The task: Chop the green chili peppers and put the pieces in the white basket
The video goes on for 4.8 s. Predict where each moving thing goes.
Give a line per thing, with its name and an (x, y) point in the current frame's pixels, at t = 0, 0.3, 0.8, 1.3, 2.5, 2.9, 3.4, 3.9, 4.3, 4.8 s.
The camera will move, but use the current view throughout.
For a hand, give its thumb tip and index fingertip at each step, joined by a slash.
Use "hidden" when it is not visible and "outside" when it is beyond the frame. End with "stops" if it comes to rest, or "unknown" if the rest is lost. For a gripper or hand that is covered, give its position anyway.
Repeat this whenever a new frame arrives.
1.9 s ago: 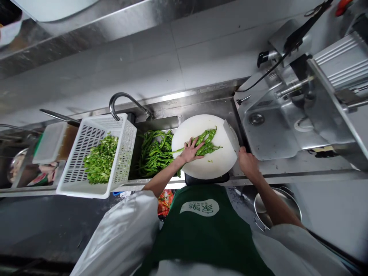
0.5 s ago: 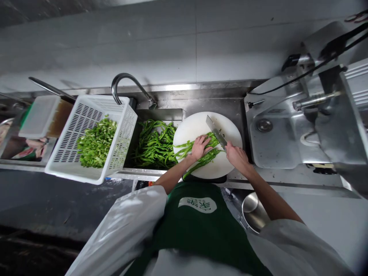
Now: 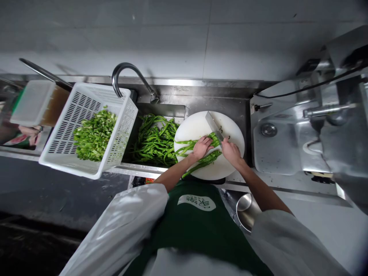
steel cleaver: (215, 129) (222, 129) (233, 162) (226, 167) (252, 166) (248, 159) (248, 157) (244, 158) (241, 156) (229, 132)
handful of pepper stem ends: hidden hidden (225, 135) (225, 135) (222, 145) (223, 134) (145, 190) (148, 192) (148, 192) hidden
left hand: (214, 147)/(214, 142) (214, 153)/(215, 148) (211, 164)/(214, 157) (211, 163)/(215, 157) (223, 155)/(228, 148) (230, 138)/(231, 133) (142, 185)/(143, 182) (128, 188)/(127, 186) (203, 170)/(202, 157) (210, 160)/(204, 139)
right hand: (224, 144)/(225, 143) (230, 143)/(231, 143) (241, 183)/(243, 185) (234, 186)/(235, 188) (253, 186)/(250, 187) (253, 175)/(250, 177) (252, 172)/(252, 171) (245, 173)/(246, 169) (245, 174)/(246, 174) (242, 150)/(237, 147)

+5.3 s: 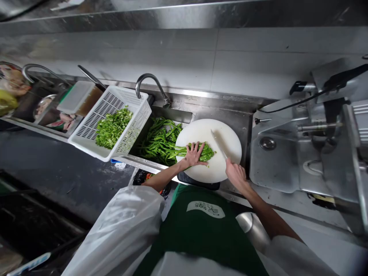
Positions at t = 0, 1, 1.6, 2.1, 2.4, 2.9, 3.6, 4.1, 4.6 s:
steel cleaver: (220, 145) (229, 154) (228, 157) (224, 154) (233, 159) (236, 168) (233, 166) (232, 161) (230, 158)
bunch of green chili peppers: (198, 152) (208, 150) (204, 147) (201, 149) (202, 148) (202, 150) (201, 150) stops
left hand: (208, 163)/(205, 143) (205, 168)/(210, 166) (218, 160)/(218, 146) (218, 158)/(213, 145) (216, 151)/(213, 140) (223, 159)/(218, 144) (221, 154)/(217, 142) stops
right hand: (231, 166)/(228, 162) (235, 176)/(234, 172) (232, 180)/(229, 174) (228, 179)/(226, 174) (235, 177)/(233, 177) (237, 181)/(236, 185) (234, 180)/(232, 185) (231, 175)/(229, 181) (230, 169)/(227, 174)

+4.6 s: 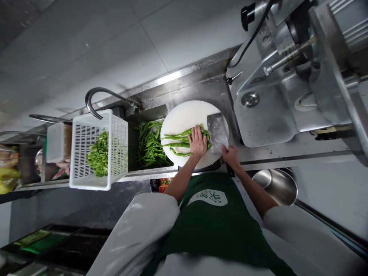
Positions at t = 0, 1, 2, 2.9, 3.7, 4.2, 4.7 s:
steel cleaver: (218, 133) (212, 130) (217, 141) (218, 148) (208, 145) (205, 146) (204, 147)
bunch of green chili peppers: (188, 142) (187, 140) (193, 145) (195, 143) (196, 142) (195, 143) (197, 145)
left hand: (205, 137)/(199, 126) (205, 137)/(199, 127) (206, 145)/(199, 134) (202, 145)/(197, 133) (195, 141)/(191, 130) (196, 141)/(191, 130) (191, 142)/(188, 131)
right hand: (221, 145)/(222, 150) (220, 144)/(223, 146) (222, 154)/(226, 160) (222, 159)/(229, 165) (210, 163)/(213, 173) (205, 163)/(207, 171) (206, 166)/(208, 174)

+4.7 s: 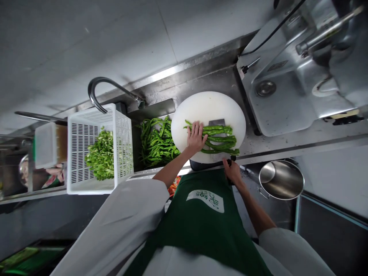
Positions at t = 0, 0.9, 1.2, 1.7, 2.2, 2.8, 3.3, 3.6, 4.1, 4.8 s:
steel cleaver: (219, 139) (214, 140) (211, 139) (210, 138) (209, 138) (208, 138) (205, 134) (202, 135) (200, 132) (198, 130)
left hand: (206, 135)/(201, 124) (201, 133)/(198, 123) (201, 133)/(198, 123) (201, 133)/(198, 122) (199, 133)/(196, 121) (198, 133)/(194, 121) stops
right hand: (223, 159)/(226, 167) (215, 159)/(217, 168) (212, 159)/(213, 168) (210, 160)/(211, 168) unknown

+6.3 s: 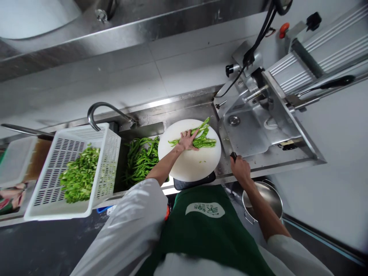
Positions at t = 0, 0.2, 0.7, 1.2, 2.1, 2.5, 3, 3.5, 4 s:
steel cleaver: (226, 140) (218, 139) (213, 137) (206, 141) (197, 136) (202, 145) (196, 137) (199, 136) (192, 141)
bunch of green chili peppers: (197, 139) (195, 142) (191, 148) (192, 149) (189, 152) stops
left hand: (198, 150)/(197, 129) (197, 151)/(194, 135) (194, 139)/(187, 131) (197, 154)/(191, 139) (198, 153)/(191, 142) (195, 152)/(189, 143) (194, 153)/(196, 146) (188, 149)/(187, 144) (191, 152)/(187, 144)
right hand: (231, 158)/(236, 161) (223, 156)/(228, 158) (223, 153)/(227, 154) (216, 160)/(219, 161) (208, 153)/(212, 154) (214, 164)/(218, 165) (206, 153)/(210, 154) (207, 154)/(211, 155) (203, 157)/(207, 158)

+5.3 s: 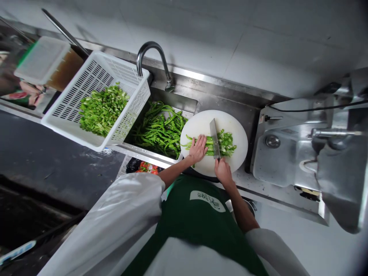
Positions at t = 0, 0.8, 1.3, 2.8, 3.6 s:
steel cleaver: (214, 139) (208, 142) (208, 143) (196, 139) (187, 143)
left hand: (207, 148)/(206, 137) (203, 155)/(197, 140) (199, 154)/(197, 140) (187, 148)/(183, 137) (184, 147)/(179, 138)
right hand: (217, 160)/(219, 162) (213, 164)/(216, 166) (211, 165)/(213, 167) (199, 162)/(203, 164) (192, 163)/(196, 165)

